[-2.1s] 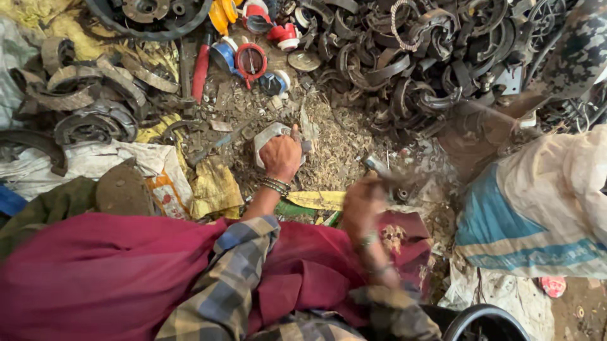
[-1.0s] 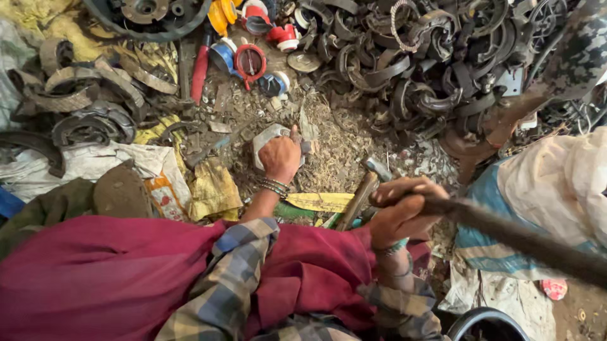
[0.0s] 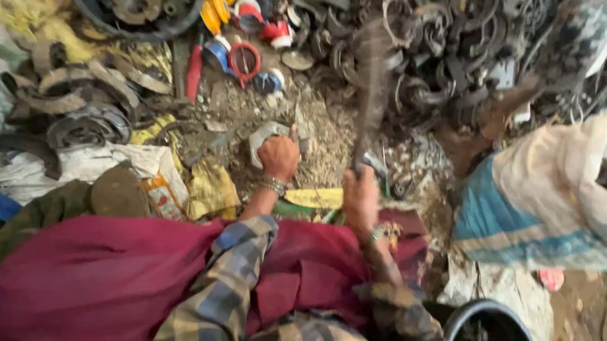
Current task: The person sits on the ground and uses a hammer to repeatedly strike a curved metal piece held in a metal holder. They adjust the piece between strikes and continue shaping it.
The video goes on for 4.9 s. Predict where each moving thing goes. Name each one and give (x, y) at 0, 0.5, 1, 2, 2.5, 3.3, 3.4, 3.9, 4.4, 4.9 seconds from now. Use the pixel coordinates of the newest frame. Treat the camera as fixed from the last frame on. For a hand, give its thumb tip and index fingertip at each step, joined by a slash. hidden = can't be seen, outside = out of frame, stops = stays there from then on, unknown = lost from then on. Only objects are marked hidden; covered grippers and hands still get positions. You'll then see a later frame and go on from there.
long curved machete blade: (368, 114) (331, 143) (314, 148) (514, 193) (369, 108) (331, 155) (331, 155) (343, 134) stops
curved metal brake shoe: (296, 146) (298, 150) (293, 148) (291, 150) (283, 147) (279, 143) (278, 141) (312, 153) (326, 147) (323, 144)
left hand: (298, 131)/(286, 155) (299, 133)/(286, 154) (290, 130)/(281, 151) (289, 131)/(278, 153) (277, 128)/(269, 150) (267, 128)/(261, 152) (263, 126)/(259, 153) (301, 149)/(285, 170) (298, 140)/(293, 137) (329, 157)/(325, 132)
right hand: (351, 177)/(355, 176) (325, 183)/(333, 184) (327, 185)/(328, 183) (409, 182)/(405, 174) (347, 176)/(350, 172) (321, 180)/(321, 190) (319, 184)/(327, 189) (320, 161)/(309, 151) (326, 163)/(326, 153) (321, 167)/(322, 152)

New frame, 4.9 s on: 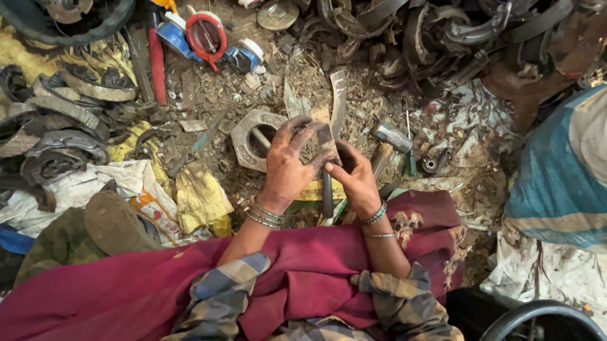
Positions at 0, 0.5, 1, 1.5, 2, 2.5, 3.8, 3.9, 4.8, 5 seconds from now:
curved metal brake shoe: (324, 135) (324, 135) (324, 136) (327, 135) (323, 140) (323, 138) (323, 142) (322, 142) (328, 150) (320, 155)
left hand: (333, 154)/(322, 123) (330, 154)/(331, 137) (327, 156)/(328, 145) (330, 155)/(336, 138) (324, 160)/(331, 150) (328, 156)/(329, 143) (330, 161)/(325, 148) (328, 161)/(322, 152) (311, 162)/(327, 121) (294, 154)/(321, 132)
right hand: (326, 165)/(328, 140) (325, 163)/(327, 140) (323, 165)/(327, 140) (326, 162)/(330, 141) (321, 167)/(328, 141) (320, 167)/(325, 143) (323, 163)/(327, 143) (321, 164)/(328, 143) (341, 169)/(334, 146) (339, 170)/(335, 150)

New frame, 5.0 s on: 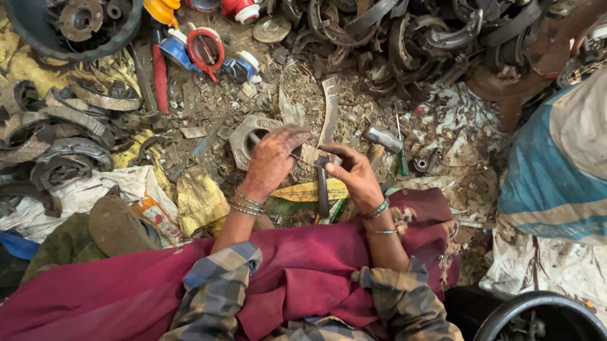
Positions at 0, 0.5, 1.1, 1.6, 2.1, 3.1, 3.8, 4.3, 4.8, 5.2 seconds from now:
curved metal brake shoe: (310, 154) (312, 156) (307, 154) (316, 153) (312, 158) (317, 143) (316, 144) (320, 142) (322, 134) (321, 139)
left hand: (286, 155)/(310, 133) (287, 157)/(307, 138) (289, 151)/(305, 138) (311, 159)/(309, 141) (307, 151)/(304, 149) (306, 140)/(305, 137) (306, 137)/(304, 132) (318, 153)/(320, 138) (314, 147)/(314, 137) (313, 147)/(312, 135)
right hand: (327, 168)/(323, 150) (327, 160)/(326, 153) (356, 146)/(359, 132) (317, 164)/(321, 146) (314, 172)/(320, 149) (334, 155)/(336, 139) (334, 155)/(336, 139) (334, 153)/(336, 138) (344, 147)/(345, 134) (339, 150)/(342, 135)

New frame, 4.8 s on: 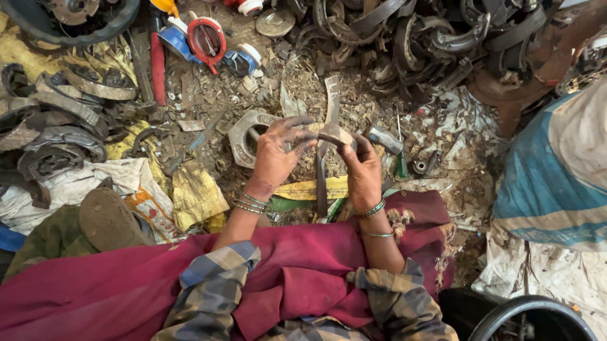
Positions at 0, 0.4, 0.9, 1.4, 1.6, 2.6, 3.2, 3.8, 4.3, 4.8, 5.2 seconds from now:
long curved machete blade: (324, 144) (324, 144) (324, 144) (324, 144) (324, 144) (327, 152) (331, 155) (306, 150) (269, 178) (281, 177) (421, 157)
curved metal brake shoe: (325, 133) (324, 138) (322, 136) (322, 144) (294, 135) (272, 137) (277, 139) stops
left hand: (317, 146)/(317, 136) (316, 146)/(316, 134) (308, 135)/(305, 126) (318, 154)/(317, 131) (294, 145)/(288, 129) (275, 149)/(264, 132) (274, 143)/(269, 139) (268, 138)/(268, 143) (267, 140)/(268, 143) (269, 139)/(271, 140) (277, 147)/(273, 147)
right hand: (346, 147)/(348, 134) (341, 150)/(345, 135) (340, 149)/(344, 135) (333, 152)/(333, 138) (346, 146)/(342, 136) (323, 175)/(337, 173) (331, 173)/(335, 172) (326, 182)/(335, 178) (307, 190)/(317, 183) (316, 182)/(326, 175) (344, 170)/(350, 171)

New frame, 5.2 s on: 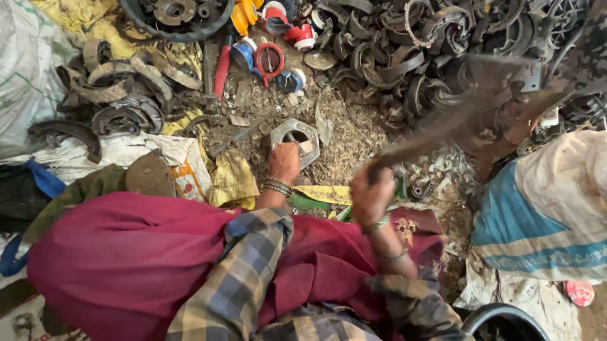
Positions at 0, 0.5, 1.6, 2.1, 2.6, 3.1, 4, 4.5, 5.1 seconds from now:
long curved machete blade: (446, 128) (505, 137) (428, 98) (367, 111) (334, 144) (326, 149) (425, 102) (357, 109) (375, 110)
right hand: (363, 169)/(367, 171) (394, 162)/(395, 160) (378, 159)/(384, 156) (358, 168)/(368, 171) (338, 180)/(347, 178) (333, 184)/(343, 180) (372, 163)/(380, 160) (351, 171)/(361, 168) (360, 172)/(368, 170)

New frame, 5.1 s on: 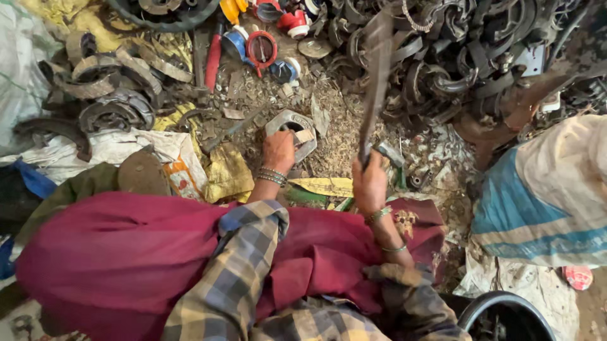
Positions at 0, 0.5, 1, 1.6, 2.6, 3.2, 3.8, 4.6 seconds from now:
long curved machete blade: (373, 102) (334, 134) (320, 143) (327, 138) (455, 119) (350, 134) (343, 146) (340, 151)
left hand: (296, 144)/(292, 145) (291, 142)/(290, 146) (292, 137)/(291, 142) (291, 140)/(291, 141) (291, 145)/(288, 147) (296, 143)/(292, 143) (309, 150)/(300, 145) (298, 116)/(287, 111)
right hand: (358, 166)/(366, 164) (336, 177)/(346, 173) (330, 174)/(338, 172) (330, 173)/(338, 171) (362, 157)/(364, 161) (341, 174)/(348, 174) (328, 181)/(340, 181) (327, 185)/(337, 177)

